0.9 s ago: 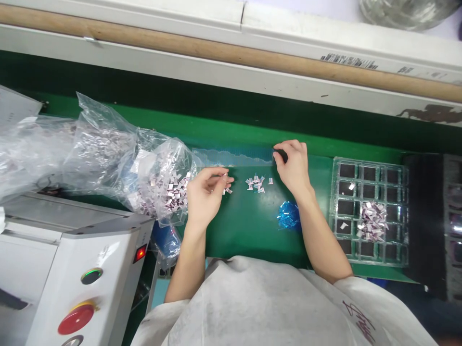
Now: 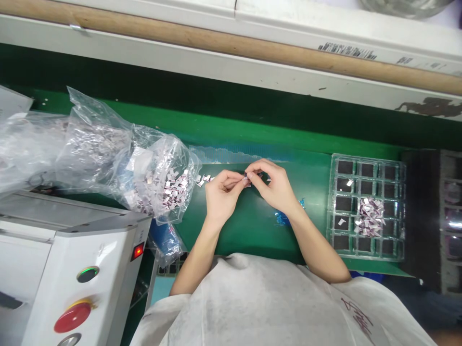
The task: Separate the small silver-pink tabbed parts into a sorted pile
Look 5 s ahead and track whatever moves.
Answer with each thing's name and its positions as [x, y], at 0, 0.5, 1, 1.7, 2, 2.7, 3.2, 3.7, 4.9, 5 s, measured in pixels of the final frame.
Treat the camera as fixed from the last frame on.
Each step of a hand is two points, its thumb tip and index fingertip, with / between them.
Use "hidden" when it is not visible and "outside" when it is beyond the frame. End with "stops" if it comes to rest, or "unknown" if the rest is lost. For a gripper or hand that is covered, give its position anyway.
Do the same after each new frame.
small silver-pink tabbed part: hidden hidden [222, 181] [229, 175] [241, 176] [245, 177] [253, 175] hidden hidden hidden
left hand: [250, 179]/[242, 179] [222, 178]/[222, 170] [221, 182]/[222, 177] [228, 179]/[228, 174] [241, 180]/[240, 174] [244, 180]/[246, 174] [226, 185]/[228, 179] [225, 185]/[229, 182] [239, 182]/[233, 184] [241, 183]/[234, 184]
right hand: [249, 172]/[246, 176] [254, 177]/[249, 171] [270, 157]/[264, 153] [275, 149]/[269, 148] [260, 164]/[256, 164] [247, 174]/[244, 172] [257, 174]/[251, 171] [274, 149]/[267, 144] [245, 178]/[244, 181] [245, 178]/[243, 182]

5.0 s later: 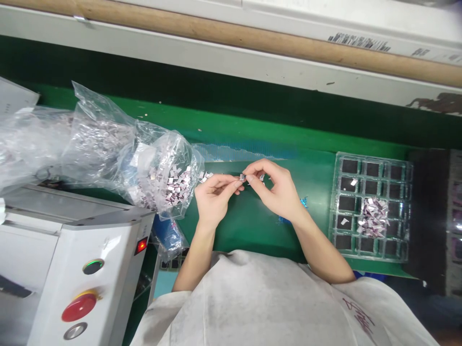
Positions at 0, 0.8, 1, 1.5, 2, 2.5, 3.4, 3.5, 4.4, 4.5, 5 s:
small silver-pink tabbed part: [243, 178] [244, 180] [245, 180] [245, 180] [255, 173] hidden hidden hidden hidden hidden hidden
small silver-pink tabbed part: hidden hidden hidden hidden hidden hidden [230, 175] [233, 175] [244, 178] stops
left hand: [244, 180]/[237, 181] [245, 180]/[241, 181] [246, 181]/[241, 182] [247, 182]/[244, 182] [231, 183]/[232, 177] [233, 185]/[235, 178] [233, 177]/[233, 174] [236, 177]/[232, 175] [248, 181]/[240, 183] stops
right hand: [248, 175]/[246, 179] [248, 175]/[246, 180] [248, 174]/[245, 179] [248, 178]/[239, 170] [257, 174]/[252, 173] [274, 147]/[266, 146] [274, 147]/[266, 144] [274, 146]/[266, 144] [248, 175]/[246, 176] [248, 175]/[246, 177] [247, 178]/[241, 171]

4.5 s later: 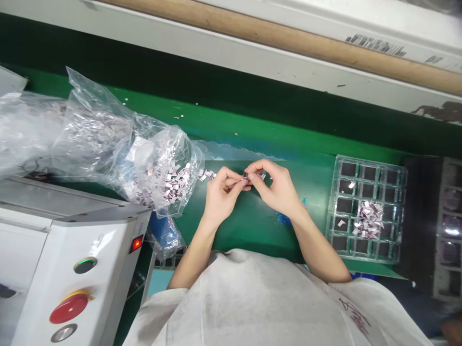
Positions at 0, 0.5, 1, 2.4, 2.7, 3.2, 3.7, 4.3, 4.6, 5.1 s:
left hand: [250, 181]/[241, 182] [251, 182]/[243, 183] [222, 176]/[223, 171] [247, 174]/[240, 175] [248, 176]/[242, 176] [248, 177]/[243, 177] [232, 184]/[232, 175] [225, 185]/[228, 188] [229, 183]/[234, 177] [239, 179]/[233, 174]
right hand: [250, 175]/[248, 177] [248, 177]/[243, 171] [256, 170]/[250, 165] [267, 152]/[264, 154] [247, 171]/[245, 173] [248, 171]/[244, 171] [259, 167]/[253, 163] [273, 147]/[267, 141] [271, 147]/[265, 142] [263, 157]/[260, 158]

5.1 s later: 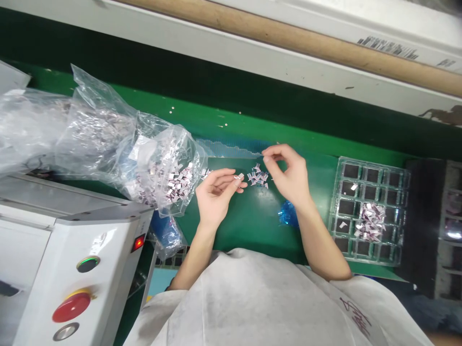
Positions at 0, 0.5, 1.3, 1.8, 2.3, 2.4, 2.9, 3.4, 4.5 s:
small silver-pink tabbed part: [240, 177] [242, 178] [253, 172] hidden hidden hidden hidden hidden hidden
left hand: [242, 179]/[236, 174] [247, 179]/[239, 180] [233, 180]/[229, 171] [221, 177]/[225, 176] [236, 180]/[236, 176] [239, 178]/[237, 175] [245, 178]/[239, 180] [247, 180]/[241, 180] [226, 179]/[230, 179]
right hand: [266, 157]/[263, 158] [247, 174]/[245, 178] [255, 171]/[248, 166] [265, 154]/[260, 150] [273, 146]/[268, 145] [274, 145]/[270, 146] [245, 174]/[245, 176] [245, 175]/[242, 170] [272, 146]/[268, 140]

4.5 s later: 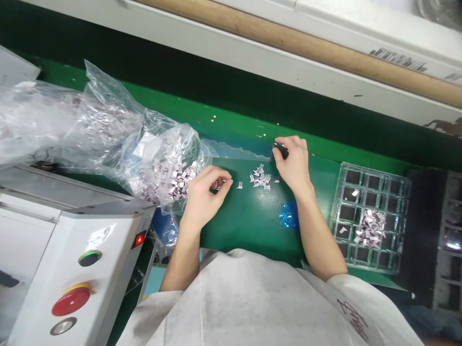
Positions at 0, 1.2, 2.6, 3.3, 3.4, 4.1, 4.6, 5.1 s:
small silver-pink tabbed part: [230, 180] [247, 179] hidden hidden hidden hidden hidden hidden
small silver-pink tabbed part: hidden hidden hidden [230, 178] [234, 178] [243, 176] stops
left hand: [230, 180]/[233, 179] [251, 180]/[245, 180] [218, 177]/[220, 177] [232, 180]/[225, 179] [237, 181]/[230, 179] [248, 182]/[238, 174] [248, 180]/[241, 175] [249, 183]/[242, 177]
right hand: [276, 149]/[272, 143] [251, 175]/[250, 178] [275, 149]/[269, 143] [272, 149]/[268, 142] [272, 149]/[267, 142] [255, 170]/[251, 171] [249, 174]/[246, 179] [248, 174]/[242, 173]

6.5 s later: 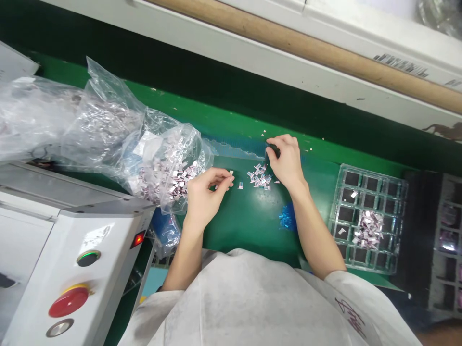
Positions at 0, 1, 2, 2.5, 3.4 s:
small silver-pink tabbed part: [231, 173] [247, 176] [247, 177] hidden hidden
left hand: [232, 178]/[230, 177] [248, 180]/[244, 172] [248, 181]/[243, 171] [234, 188]/[236, 178] [224, 181]/[230, 177]
right hand: [269, 149]/[264, 144] [270, 155]/[267, 156] [252, 177]/[245, 170] [263, 167]/[259, 163] [269, 149]/[263, 145]

